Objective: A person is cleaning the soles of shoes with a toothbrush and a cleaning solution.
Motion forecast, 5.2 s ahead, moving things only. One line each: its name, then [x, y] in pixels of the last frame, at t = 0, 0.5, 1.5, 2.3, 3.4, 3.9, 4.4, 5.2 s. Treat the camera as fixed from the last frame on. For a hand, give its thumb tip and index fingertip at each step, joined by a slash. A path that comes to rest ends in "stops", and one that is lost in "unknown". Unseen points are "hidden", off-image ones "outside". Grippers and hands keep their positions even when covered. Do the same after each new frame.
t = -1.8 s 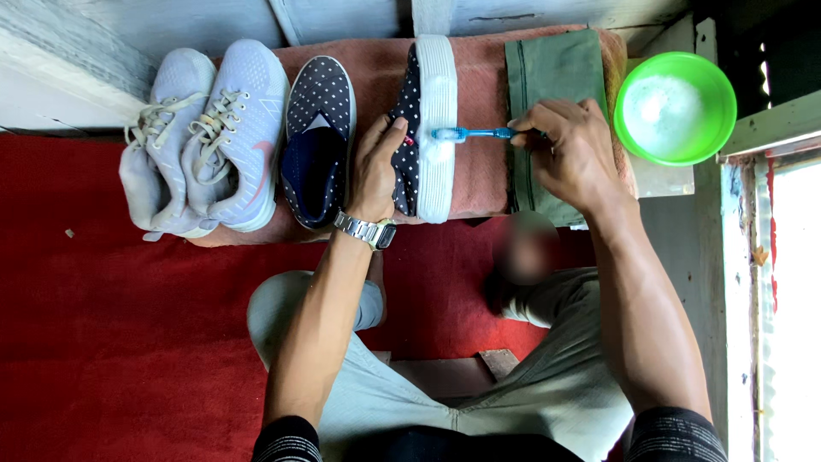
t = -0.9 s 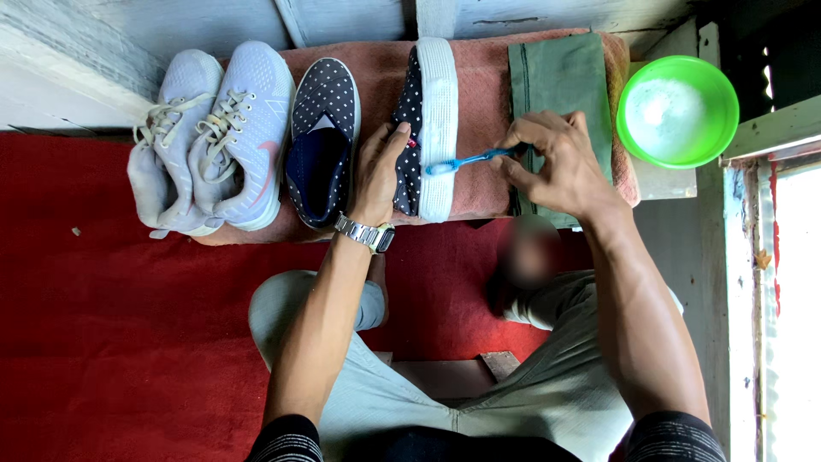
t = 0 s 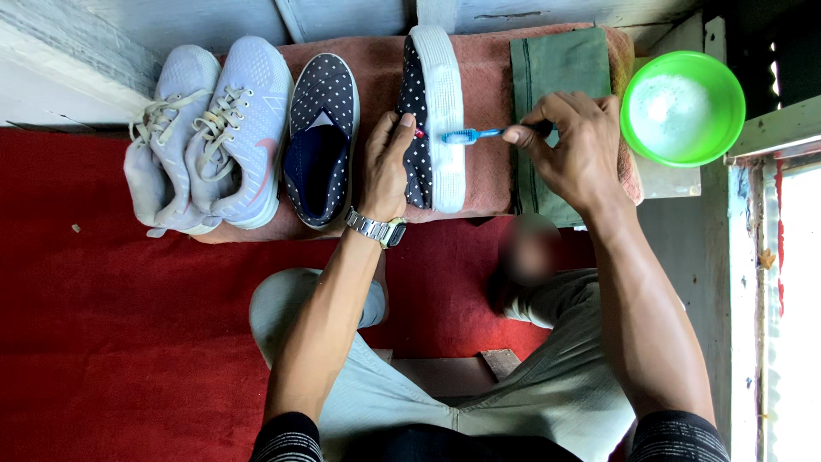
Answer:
blue toothbrush: [498, 132] [491, 154] [495, 151] [492, 175] [491, 179] [497, 152] [492, 159] [493, 181]
right hand: [503, 132]/[528, 127] [494, 156]/[513, 149] [498, 151]/[518, 147] [497, 167]/[514, 167] [490, 177]/[513, 173] [500, 152]/[526, 143] [498, 159]/[517, 153] [500, 180]/[517, 169]

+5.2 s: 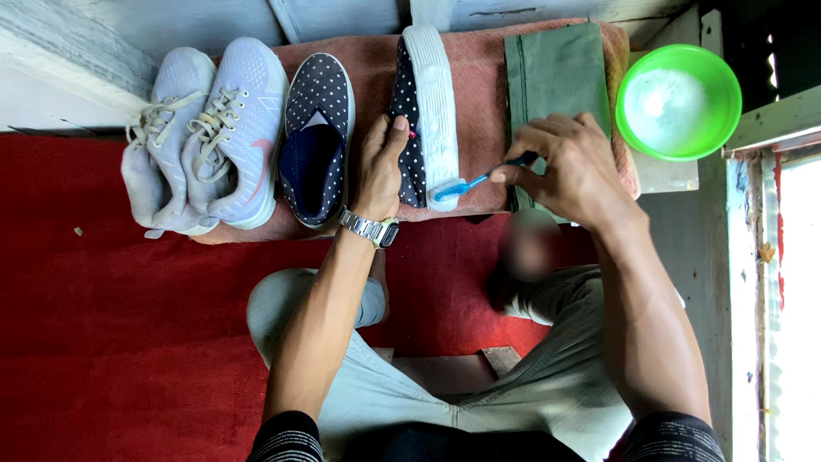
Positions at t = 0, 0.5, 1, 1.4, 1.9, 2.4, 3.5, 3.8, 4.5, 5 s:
navy polka-dot slip-on shoe: [427, 119] [426, 119] [428, 120] [426, 120] [431, 138] [436, 149] [437, 151] [438, 150] [435, 160] [433, 161]
blue toothbrush: [486, 177] [483, 215] [487, 205] [489, 180] [495, 160] [501, 147] [500, 157] [500, 149] [510, 130] [509, 128]
left hand: [402, 115]/[403, 134] [405, 113]/[409, 131] [403, 116]/[409, 133] [407, 116]/[411, 133] [422, 127]/[421, 148] [420, 137]/[415, 154] [414, 136]/[415, 153] [419, 134]/[420, 156] [413, 137]/[408, 162] [412, 139]/[403, 162]
right hand: [493, 176]/[510, 165] [518, 212]/[502, 194] [522, 213]/[514, 195] [524, 189]/[509, 181] [518, 171]/[510, 167] [536, 162]/[518, 152] [532, 171]/[513, 163] [533, 161]/[518, 155] [538, 143]/[530, 135] [531, 140]/[525, 134]

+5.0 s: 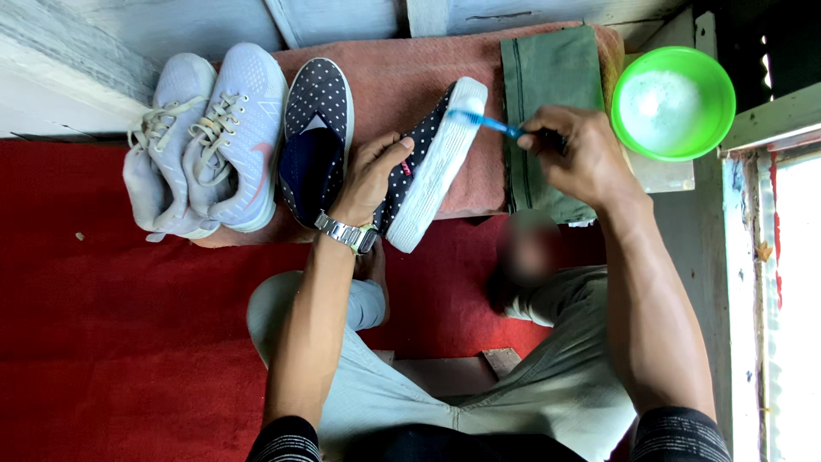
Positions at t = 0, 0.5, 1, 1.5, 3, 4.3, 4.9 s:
blue toothbrush: [505, 130] [511, 115] [510, 123] [529, 100] [508, 113] [521, 107] [516, 105]
right hand: [528, 141]/[521, 135] [532, 126]/[528, 122] [532, 132]/[528, 131] [548, 113]/[550, 122] [531, 121]/[530, 124] [538, 119]/[534, 115] [541, 118]/[533, 112]

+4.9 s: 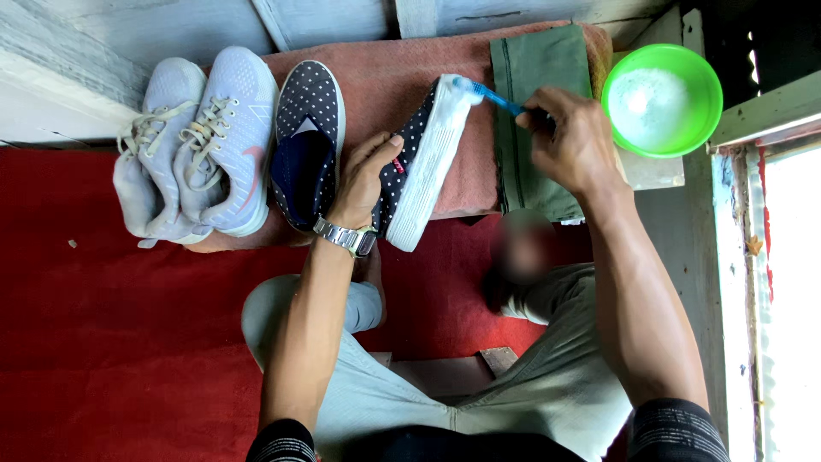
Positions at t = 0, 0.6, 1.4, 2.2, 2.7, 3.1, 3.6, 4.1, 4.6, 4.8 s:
blue toothbrush: [508, 107] [504, 115] [492, 124] [475, 116] [489, 114] [491, 118] [491, 125] [486, 140] [496, 129] [487, 144]
left hand: [405, 138]/[398, 162] [408, 141]/[401, 162] [407, 143]/[402, 168] [394, 144]/[392, 170] [395, 142]/[392, 167] [396, 137]/[391, 165] [399, 140]/[397, 166] [406, 134]/[413, 134] stops
right hand: [533, 118]/[525, 113] [520, 127]/[519, 118] [510, 133]/[509, 123] [492, 115]/[496, 120] [508, 118]/[512, 117] [513, 124]/[511, 118] [508, 126]/[508, 121] [504, 144]/[501, 140] [516, 135]/[515, 127] [508, 150]/[502, 142]

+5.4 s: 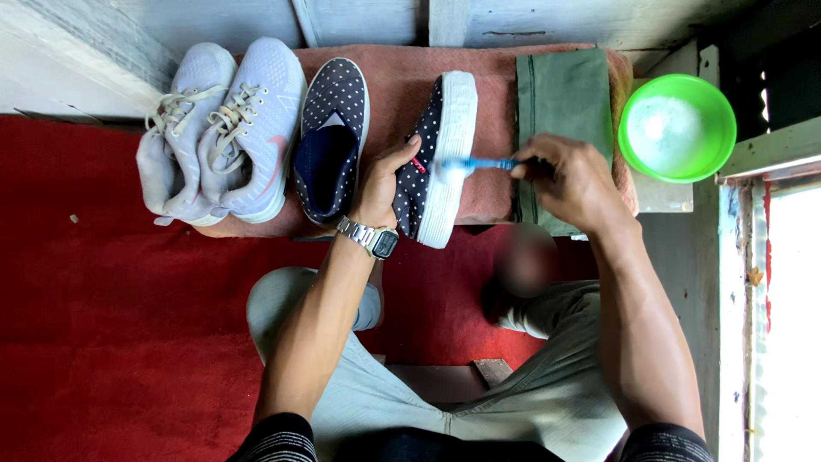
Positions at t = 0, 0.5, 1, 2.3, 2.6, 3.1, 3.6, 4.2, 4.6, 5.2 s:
blue toothbrush: [499, 164] [509, 143] [500, 157] [507, 146] [507, 151] [505, 148] [497, 159] [504, 159] [494, 178] [494, 180]
left hand: [425, 138]/[428, 130] [423, 136]/[428, 130] [423, 134]/[430, 129] [422, 134]/[429, 129] [428, 134]/[434, 135] [428, 135]/[430, 148] [427, 134]/[432, 141] stops
right hand: [526, 168]/[516, 166] [527, 148]/[525, 150] [524, 159]/[514, 163] [522, 154]/[524, 149] [524, 158]/[524, 154] [521, 156]/[524, 150] [521, 162]/[513, 159] [530, 170]/[517, 158] [523, 182]/[508, 179] [523, 182]/[508, 177]

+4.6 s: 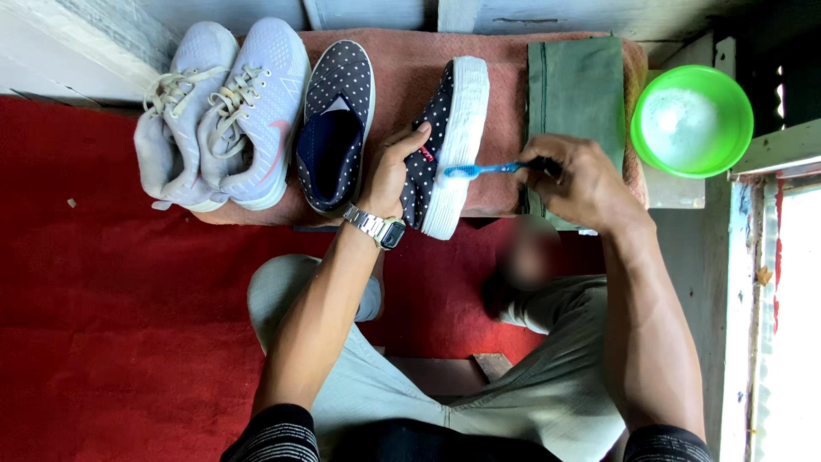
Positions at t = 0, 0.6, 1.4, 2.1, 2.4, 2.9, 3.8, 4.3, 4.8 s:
blue toothbrush: [503, 168] [503, 170] [509, 156] [501, 174] [501, 182] [508, 158] [509, 154] [497, 180] [510, 150]
right hand: [533, 172]/[518, 169] [532, 172]/[518, 167] [532, 167]/[525, 159] [529, 181]/[521, 174] [526, 184]/[515, 179] [539, 171]/[529, 159] [536, 167]/[528, 159] [522, 181]/[512, 178] [532, 164]/[530, 154]

